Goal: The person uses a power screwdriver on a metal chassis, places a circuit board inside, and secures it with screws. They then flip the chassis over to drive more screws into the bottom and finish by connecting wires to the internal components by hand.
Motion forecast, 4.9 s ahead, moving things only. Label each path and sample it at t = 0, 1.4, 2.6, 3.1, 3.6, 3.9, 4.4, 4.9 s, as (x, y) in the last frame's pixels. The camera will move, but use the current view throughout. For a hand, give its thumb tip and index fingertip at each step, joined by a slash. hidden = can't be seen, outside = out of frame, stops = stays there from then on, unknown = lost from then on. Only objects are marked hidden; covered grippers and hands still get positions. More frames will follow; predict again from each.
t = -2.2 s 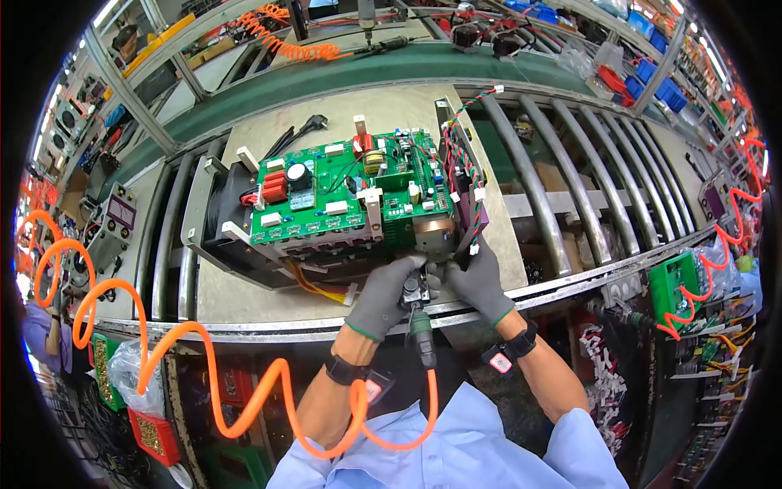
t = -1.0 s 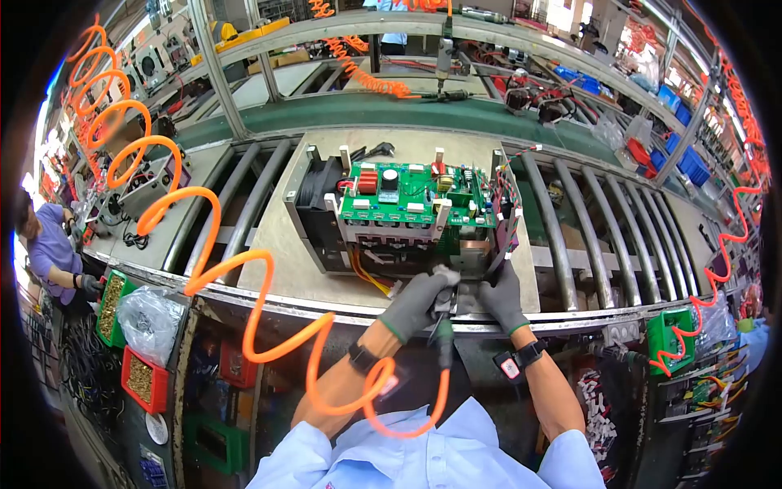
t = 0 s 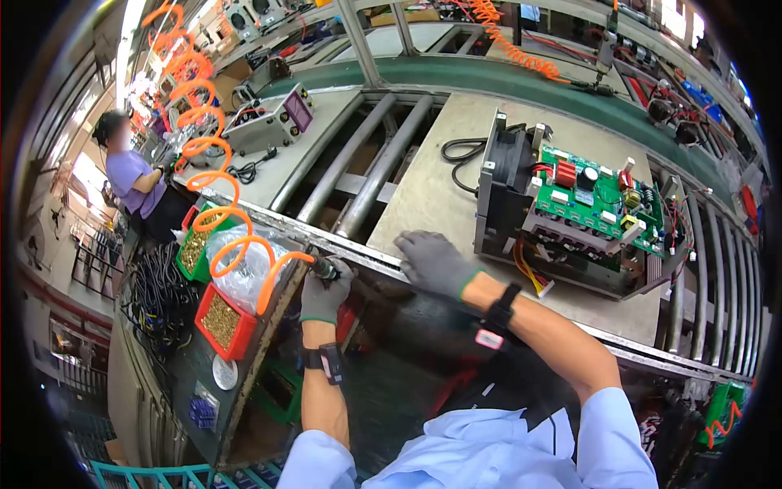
pneumatic screwdriver with orange hose: (325, 271) hidden hidden hidden (317, 255) stops
assembled chassis with green circuit board: (574, 214) (729, 298) hidden hidden hidden hidden hidden hidden
beige pallet board: (532, 214) (696, 230) hidden hidden hidden hidden hidden hidden
beige pallet board: (279, 149) hidden hidden (416, 169) (517, 201) (565, 213) stops
open metal chassis with fan and purple panel: (269, 125) hidden hidden (423, 117) (554, 152) (594, 180) (627, 273) (608, 261)
black bundled power cord: (248, 169) hidden hidden (396, 185) (538, 243) (545, 262) (518, 124) (516, 154)
left hand: (319, 262)/(324, 259) (345, 158)/(342, 162) (424, 154)/(407, 160) (533, 245)/(502, 247) (538, 265)/(531, 226) (518, 260)/(512, 245) (521, 140)/(522, 150) (556, 173)/(549, 143)
right hand: (406, 266)/(400, 244) (631, 343)/(632, 325) (702, 341)/(706, 339) (698, 334)/(706, 329) (596, 181)/(603, 156) (598, 196)/(618, 193) (613, 300)/(640, 296) (606, 283)/(631, 277)

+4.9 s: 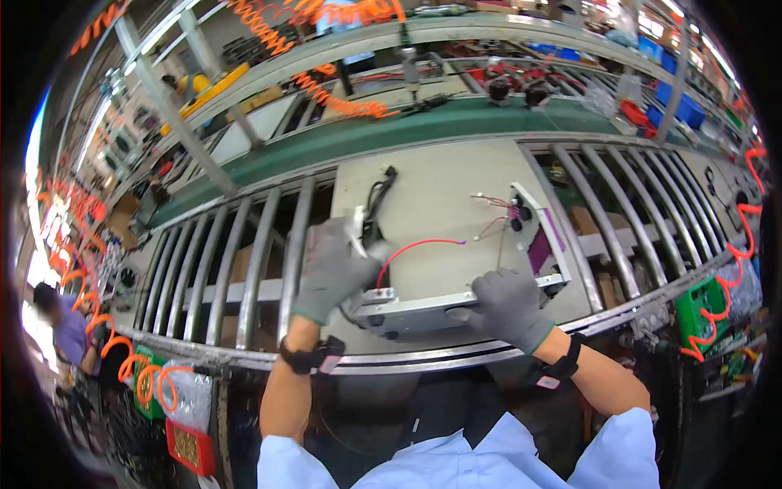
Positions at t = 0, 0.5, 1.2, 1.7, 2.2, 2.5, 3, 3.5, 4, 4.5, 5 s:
open metal chassis with fan and purple panel: (452, 293) (440, 276) (420, 283) (423, 277) (430, 282) (429, 283) (423, 290) (429, 286) stops
pneumatic screwdriver with red hose: hidden hidden hidden hidden hidden hidden hidden (658, 343) (645, 363) (475, 419) (418, 447)
left hand: (363, 242)/(349, 216) (348, 278)/(347, 275) (191, 451)/(187, 448) (188, 453)/(186, 452) (186, 455)/(186, 457) (182, 453)/(181, 454) (365, 380)/(365, 373) (444, 337)/(444, 327) (400, 351)/(403, 343) (399, 382)/(411, 385) (346, 402)/(359, 402)
right hand: (456, 315)/(482, 297) (442, 312)/(470, 293) (432, 305)/(451, 287) (453, 303)/(462, 277) (449, 307)/(463, 280) (450, 309)/(464, 282) (458, 312)/(466, 281) (649, 344)/(661, 335) (640, 379)/(641, 375) (483, 450)/(491, 428) (437, 468)/(428, 455)

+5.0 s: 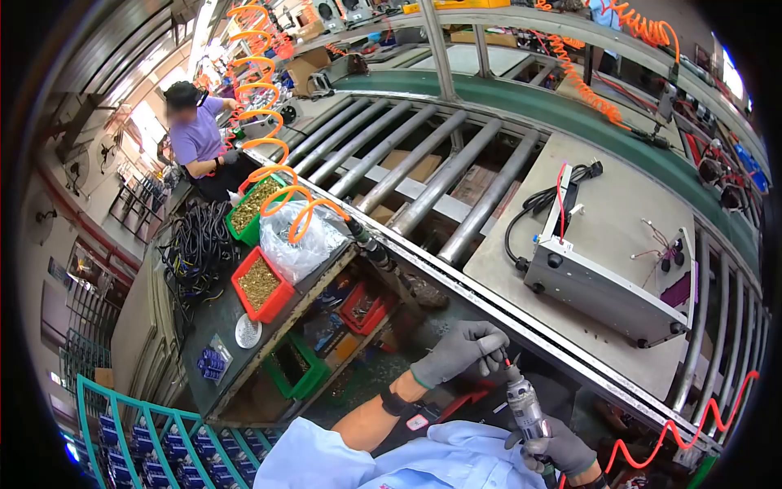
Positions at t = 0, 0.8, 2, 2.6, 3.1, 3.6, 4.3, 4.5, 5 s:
pneumatic screwdriver with red hose: (529, 416) (551, 394) (610, 411) (615, 393) (613, 396) (616, 386) (614, 421) (607, 426) (586, 420)
left hand: (499, 335)/(505, 343) (302, 251)/(297, 247) (579, 333)/(580, 329) (643, 276)/(645, 269) (652, 286)/(645, 288) (644, 294)/(639, 297) (629, 341)/(631, 336) (612, 344)/(614, 341) (611, 340)/(602, 349)
right hand: (527, 446)/(516, 430) (533, 430)/(544, 412) (589, 432)/(599, 422) (594, 413)/(600, 408) (593, 411)/(595, 409) (602, 401)/(593, 403) (599, 434)/(595, 436) (591, 439)/(589, 440) (569, 441)/(575, 429)

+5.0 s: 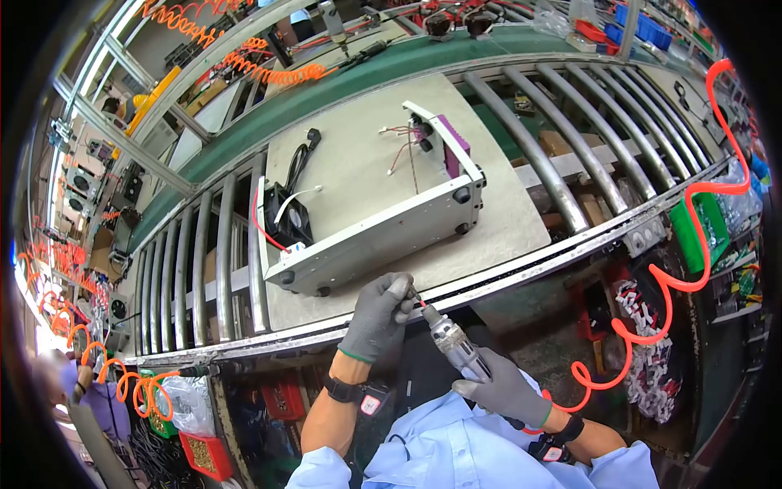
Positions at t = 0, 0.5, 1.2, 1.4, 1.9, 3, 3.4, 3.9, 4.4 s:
open metal chassis with fan and purple panel: (379, 230) (379, 230) (379, 230) (379, 230) (379, 230) (393, 242) (394, 244) (381, 226) (381, 226)
pneumatic screwdriver with red hose: (461, 352) (437, 362) (441, 353) (452, 333) (450, 317) (449, 314) (445, 309) (470, 304) (469, 320)
left hand: (404, 276)/(409, 287) (376, 299)/(385, 308) (374, 298)/(373, 296) (374, 294)/(367, 291) (343, 218)/(349, 212) (406, 234)/(408, 240) (408, 237)/(408, 241) (397, 216)/(397, 212) (408, 267)/(414, 256)
right hand: (457, 387)/(463, 364) (437, 397)/(442, 368) (439, 387)/(447, 373) (445, 360)/(454, 352) (442, 345)/(452, 339) (443, 336)/(446, 332) (438, 330)/(445, 334) (464, 332)/(470, 328) (464, 357)/(470, 344)

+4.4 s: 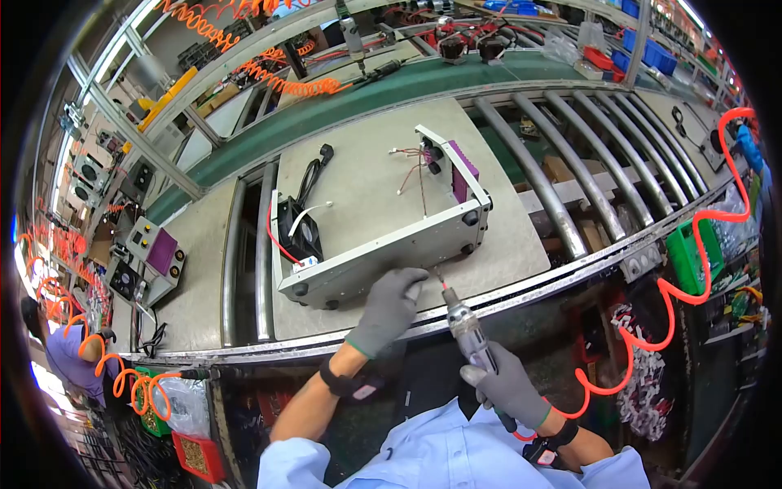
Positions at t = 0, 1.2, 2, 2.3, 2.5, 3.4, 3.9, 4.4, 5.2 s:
pneumatic screwdriver with red hose: (470, 339) (450, 362) (386, 354) (379, 350) (375, 349) (364, 351) (409, 372) (446, 377) (422, 381)
left hand: (415, 286)/(420, 275) (391, 305)/(386, 300) (314, 247)/(315, 249) (332, 248)/(329, 255) (339, 253)/(335, 257) (344, 253)/(331, 260) (370, 280)/(368, 272) (403, 294)/(400, 299) (381, 309)/(387, 318)
right hand: (464, 372)/(470, 361) (442, 393)/(450, 380) (380, 383)/(389, 377) (373, 382)/(385, 380) (368, 381)/(378, 379) (358, 379)/(368, 385) (399, 401)/(411, 391) (433, 407)/(445, 395) (419, 413)/(426, 405)

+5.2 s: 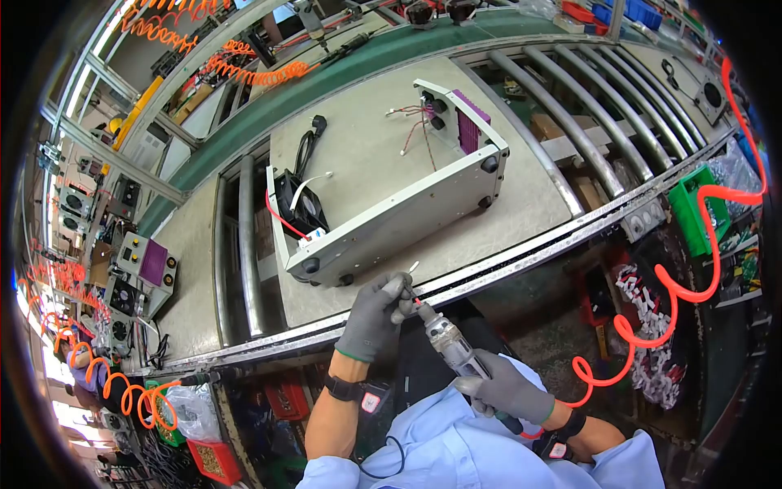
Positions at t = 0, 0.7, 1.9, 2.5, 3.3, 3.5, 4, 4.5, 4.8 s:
open metal chassis with fan and purple panel: (398, 210) (398, 210) (399, 216) (400, 219) (401, 219) (398, 217) (416, 193) (403, 177) (408, 213)
pneumatic screwdriver with red hose: (455, 350) (465, 332) (416, 319) (417, 320) (414, 319) (415, 320) (560, 341) (652, 222) (650, 218)
left hand: (400, 278)/(407, 287) (406, 272)/(401, 266) (345, 242)/(358, 237) (372, 239)/(367, 242) (372, 244)/(365, 242) (373, 241)/(367, 241) (406, 208)/(385, 200) (395, 209)/(389, 205) (429, 261)/(421, 243)
right hand: (457, 385)/(461, 376) (457, 364)/(463, 351) (413, 349)/(418, 343) (413, 345)/(418, 341) (412, 343)/(415, 346) (411, 345)/(415, 346) (580, 364)/(571, 335) (649, 238)/(649, 226) (646, 233)/(654, 230)

